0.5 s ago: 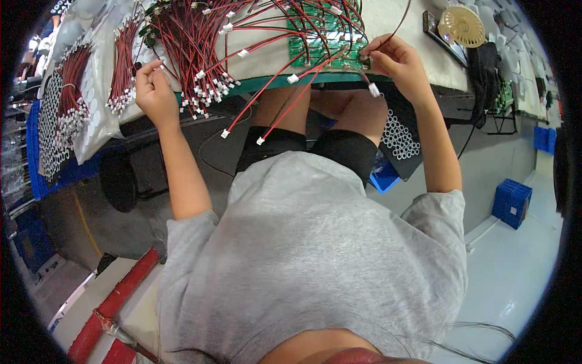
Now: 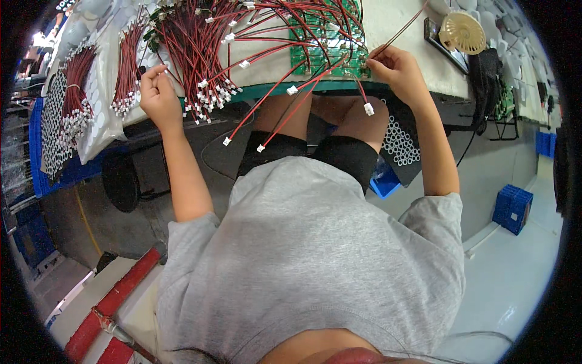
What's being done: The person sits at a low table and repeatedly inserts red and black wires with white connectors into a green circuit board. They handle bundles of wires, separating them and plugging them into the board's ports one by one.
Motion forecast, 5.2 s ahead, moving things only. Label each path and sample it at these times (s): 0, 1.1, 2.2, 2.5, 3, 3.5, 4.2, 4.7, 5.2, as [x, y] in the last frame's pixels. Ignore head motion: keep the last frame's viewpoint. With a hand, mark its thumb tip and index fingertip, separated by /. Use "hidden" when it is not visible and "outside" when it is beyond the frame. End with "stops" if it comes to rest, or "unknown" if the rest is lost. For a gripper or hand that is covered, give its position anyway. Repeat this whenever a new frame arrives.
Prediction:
red and black wire with white connector: [400, 32] outside hidden hidden hidden hidden hidden hidden hidden
red and black wire with white connector: hidden hidden [332, 179] [403, 93] [414, 50] [426, 65] [388, 84] [381, 97] [413, 80]
left hand: [161, 73]/[165, 67] [116, 22]/[114, 23] unknown
right hand: [369, 62]/[368, 60] [394, 80]/[393, 76] [372, 165]/[365, 117] [355, 164]/[358, 155] [376, 73]/[373, 71] [369, 75]/[370, 74] [363, 79]/[364, 71] [364, 75]/[366, 70] [363, 74]/[366, 68]

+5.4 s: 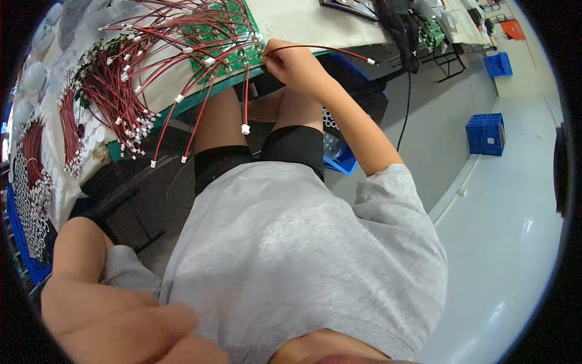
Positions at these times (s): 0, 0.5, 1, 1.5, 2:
green circuit board with wires: [221, 38] [221, 38] [225, 34] [224, 26] outside
red and black wire with white connector: [320, 47] [322, 45] [326, 30] [294, 54] [379, 26]
left hand: [157, 252]/[139, 244] [159, 262]/[136, 259] [145, 256]/[122, 260] [78, 143]/[73, 135] outside
right hand: [268, 60]/[268, 55] [267, 60]/[269, 54] [267, 51]/[265, 42] [249, 7]/[238, 19] outside

